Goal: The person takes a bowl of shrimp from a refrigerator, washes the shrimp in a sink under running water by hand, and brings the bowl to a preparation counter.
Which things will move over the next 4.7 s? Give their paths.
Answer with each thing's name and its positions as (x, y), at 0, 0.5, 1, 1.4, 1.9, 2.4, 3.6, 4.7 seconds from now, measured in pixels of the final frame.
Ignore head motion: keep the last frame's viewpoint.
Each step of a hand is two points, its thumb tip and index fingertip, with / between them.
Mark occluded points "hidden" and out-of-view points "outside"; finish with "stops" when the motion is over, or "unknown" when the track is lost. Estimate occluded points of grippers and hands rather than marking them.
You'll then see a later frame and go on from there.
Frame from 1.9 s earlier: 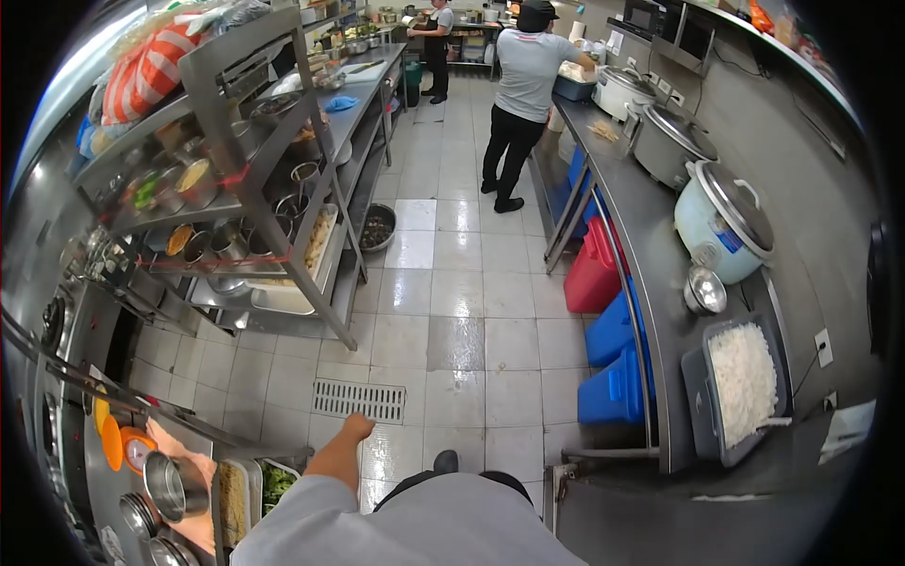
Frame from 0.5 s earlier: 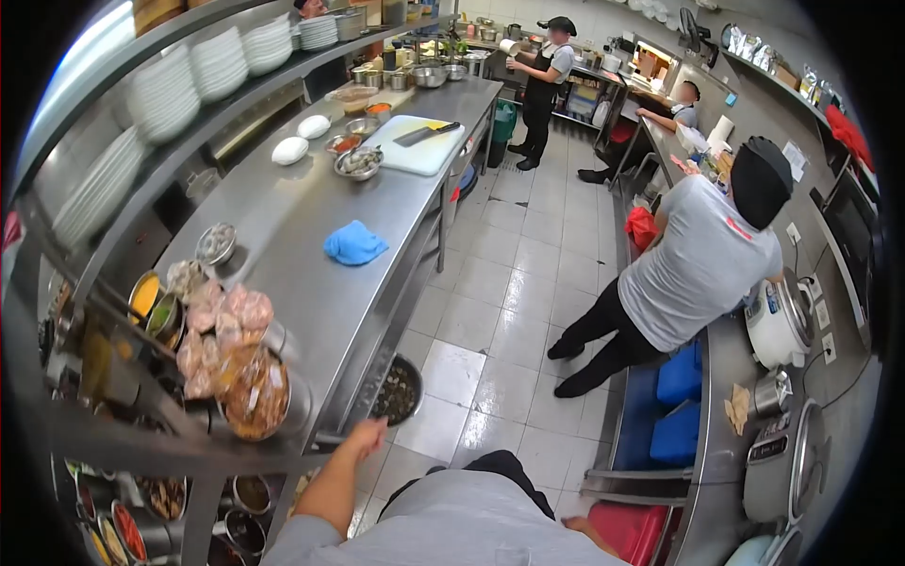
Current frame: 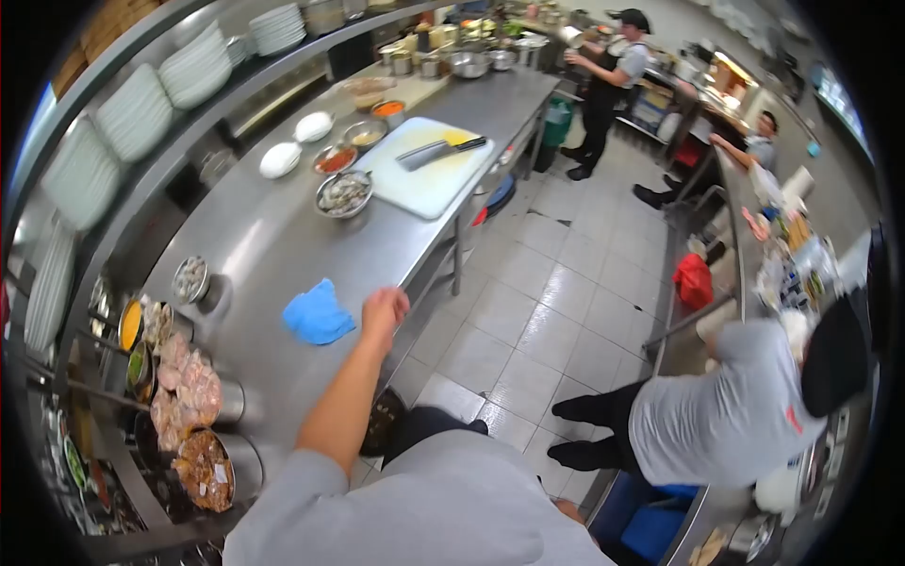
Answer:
small steel bowl: (344, 194) (345, 193) (391, 126) (523, 83) (600, 101) (655, 98) (616, 66) (558, 36)
pile of raw shrimp: (344, 191) (347, 190) (395, 122) (527, 80) (602, 98) (656, 96) (617, 64) (559, 34)
left hand: (396, 289)/(401, 294) (356, 203)/(359, 198) (397, 131)/(400, 130) (533, 85)/(529, 88) (597, 101)/(599, 101) (648, 97)/(649, 97) (620, 68)/(618, 69) (562, 39)/(563, 39)
right hand: (548, 492)/(550, 495) (602, 354)/(606, 359) (621, 307)/(618, 317) (653, 223)/(654, 230) (678, 227)/(678, 234) (682, 204)/(681, 210) (638, 73)/(637, 73) (581, 33)/(579, 31)

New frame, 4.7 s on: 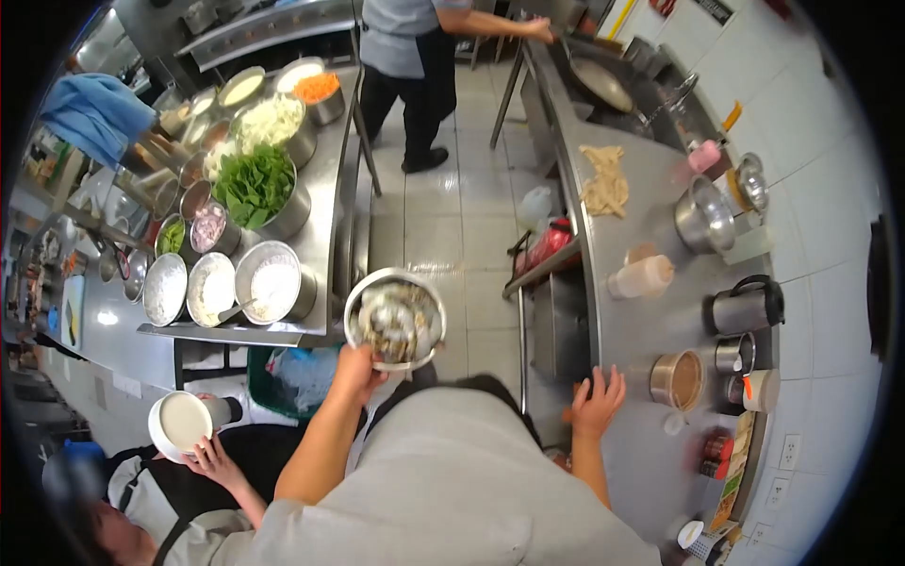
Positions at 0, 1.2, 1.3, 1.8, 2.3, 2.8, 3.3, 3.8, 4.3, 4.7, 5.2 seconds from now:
small steel bowl: (394, 318) (600, 113) (600, 117) (617, 129) (615, 134) (617, 132) (616, 133) (616, 131) (617, 119) (617, 120) (614, 135)
pile of raw shrimp: (394, 320) (600, 113) (600, 117) (617, 129) (615, 134) (616, 132) (616, 134) (616, 131) (617, 119) (617, 120) (614, 134)
left hand: (373, 345)/(378, 347) (580, 103)/(582, 107) (581, 104)/(582, 111) (604, 107)/(607, 109) (602, 109)/(601, 114) (604, 106)/(598, 114) (602, 109)/(595, 115) (602, 109)/(593, 113) (602, 102)/(595, 106) (601, 105)/(594, 108) (601, 112)/(607, 123)
right hand: (590, 380)/(599, 367) (605, 150)/(621, 152) (601, 168)/(615, 169) (602, 151)/(618, 159) stops

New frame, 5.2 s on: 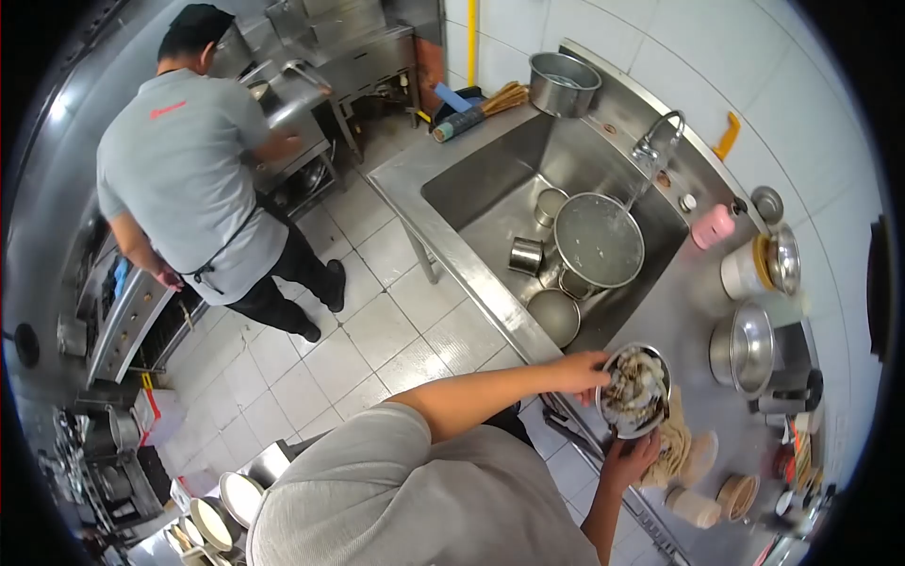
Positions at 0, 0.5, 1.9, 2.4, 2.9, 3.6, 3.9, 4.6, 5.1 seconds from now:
small steel bowl: (632, 391) (629, 380) (564, 338) (526, 317) (527, 299) (559, 387) (566, 397) (603, 461) (636, 483)
pile of raw shrimp: (632, 389) (629, 378) (550, 295) (524, 290) (527, 293) (556, 391) (564, 401) (603, 460) (639, 481)
frying pan with brown handle: (259, 93) (259, 93) (259, 93) (259, 93) (259, 93) (523, 80) (611, 206) (614, 231) (610, 224)
left hand: (606, 376)/(613, 358) (603, 357)/(612, 349) (297, 126)/(288, 125) (290, 204)/(285, 206) (259, 106)/(255, 110) (428, 144)/(426, 137) (536, 237)/(530, 229) (659, 281)/(661, 306) (666, 260)/(673, 281)
right hand: (624, 436)/(643, 425) (621, 413)/(648, 413) (524, 321)/(515, 339) (492, 299)/(479, 318) (486, 286)/(482, 304) (515, 395)/(524, 418) (521, 401)/(530, 425) (558, 466)/(568, 488) (594, 493)/(604, 512)

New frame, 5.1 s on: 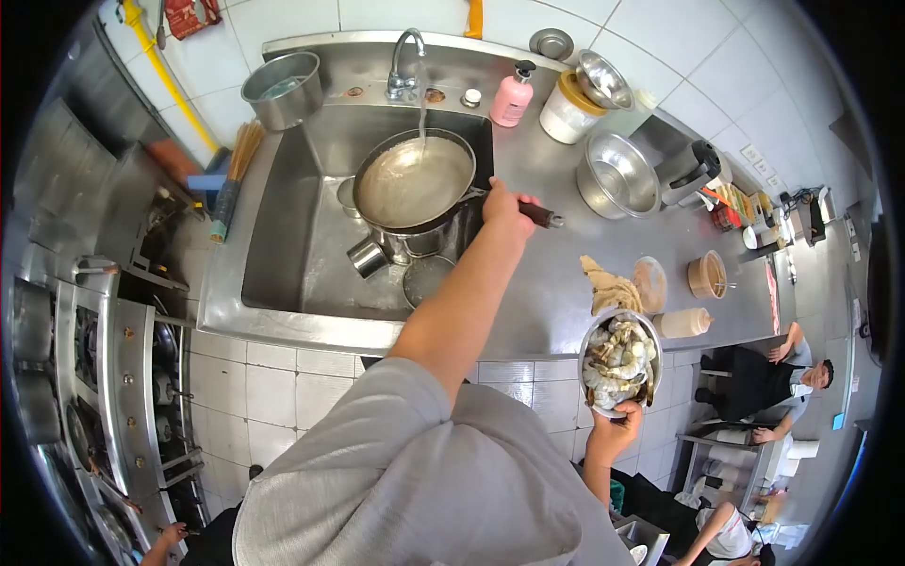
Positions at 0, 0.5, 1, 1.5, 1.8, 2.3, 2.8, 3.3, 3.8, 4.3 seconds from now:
small steel bowl: (619, 364) (578, 309) (432, 175) (426, 102) (425, 91) (400, 142) (534, 214) (557, 247) stops
pile of raw shrimp: (619, 362) (575, 307) (411, 182) (366, 182) (366, 182) (366, 182) (391, 174) (402, 172) stops
frying pan with brown handle: (414, 181) (391, 176) stops
curved chrome faucet spout: (410, 33) (410, 33) (410, 33) (410, 33) (410, 33) (410, 33) (410, 33) (410, 33) (390, 43) (384, 36)
left hand: (488, 175)/(509, 188) (454, 219)/(458, 238) (427, 247)/(420, 263) (397, 244)/(398, 251) (355, 222)/(357, 225) (378, 187)/(377, 185) (403, 192)/(408, 161) (408, 131)/(410, 124) (391, 64)/(401, 49) (414, 194)/(409, 153)
right hand: (594, 401)/(615, 407) (567, 349)/(587, 349) (448, 192)/(443, 171) (429, 102)/(433, 87) (431, 112)/(434, 93) (418, 159)/(422, 152) (521, 247)/(542, 235) (527, 308)/(566, 292) (535, 310)/(561, 293) (538, 310)/(560, 294)

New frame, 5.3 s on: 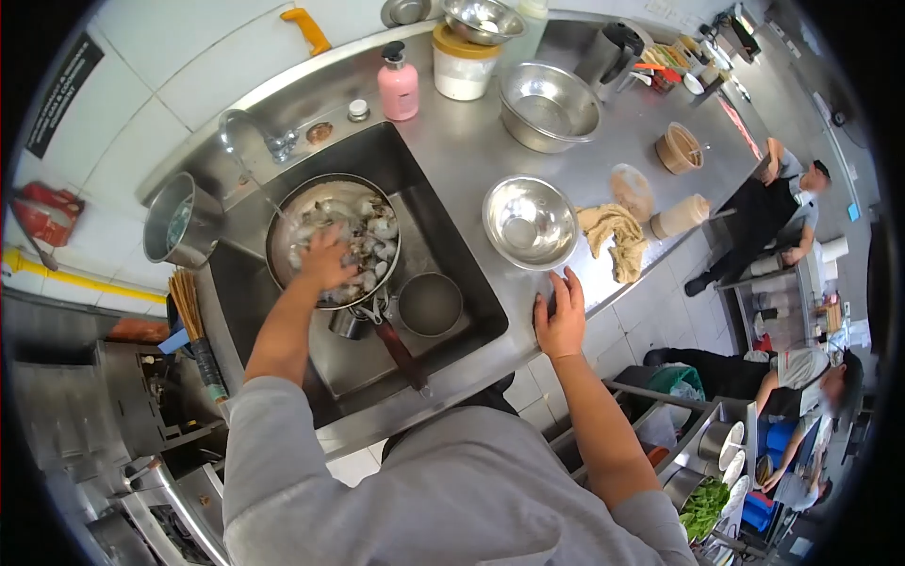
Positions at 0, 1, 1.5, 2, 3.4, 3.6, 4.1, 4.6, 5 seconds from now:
small steel bowl: (530, 222) (509, 215) (275, 228) (279, 228) (389, 282) (394, 287) (403, 294) (404, 304) (409, 310)
pile of raw shrimp: (346, 243) (326, 266) stops
left hand: (350, 263)/(342, 234) (385, 181)/(386, 193) (257, 247)/(260, 240) (253, 249)/(254, 238) (364, 316)/(339, 272) (370, 318)/(345, 273) (377, 327)/(351, 283) (378, 334)/(354, 288) (379, 337)/(363, 290)
right hand: (545, 295)/(556, 271) (531, 262)/(536, 243) (497, 317)/(508, 282) (497, 315)/(508, 283) (421, 276)/(431, 277) (423, 272)/(432, 269) (432, 280)/(433, 272) (432, 287)/(434, 276) (422, 280)/(431, 273)

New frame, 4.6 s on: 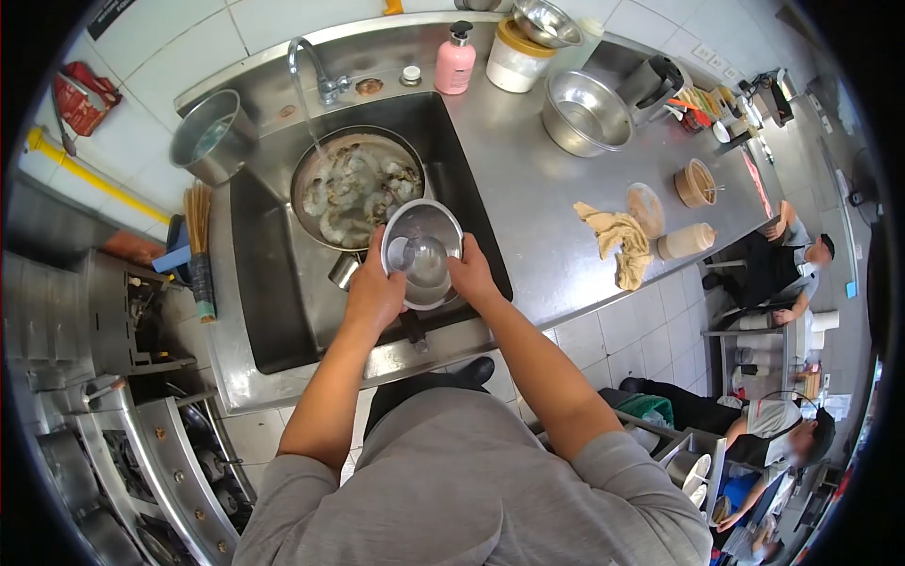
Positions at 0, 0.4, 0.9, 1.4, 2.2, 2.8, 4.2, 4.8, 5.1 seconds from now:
small steel bowl: (421, 253) (425, 261) (423, 254) (456, 239) (360, 158) (513, 226) (551, 218) stops
left hand: (396, 271)/(381, 223) (396, 273)/(390, 227) (398, 266)/(388, 223) (412, 257)/(435, 214) (339, 161)/(339, 159) (471, 220)/(463, 211) (343, 150)/(339, 151) (368, 182)/(365, 166) (359, 185)/(351, 166)
right hand: (450, 246)/(454, 237) (443, 236)/(452, 233) (445, 248)/(463, 225) (459, 262)/(462, 263) (468, 301)/(471, 262) (528, 273)/(541, 243) (541, 272)/(570, 247) stops

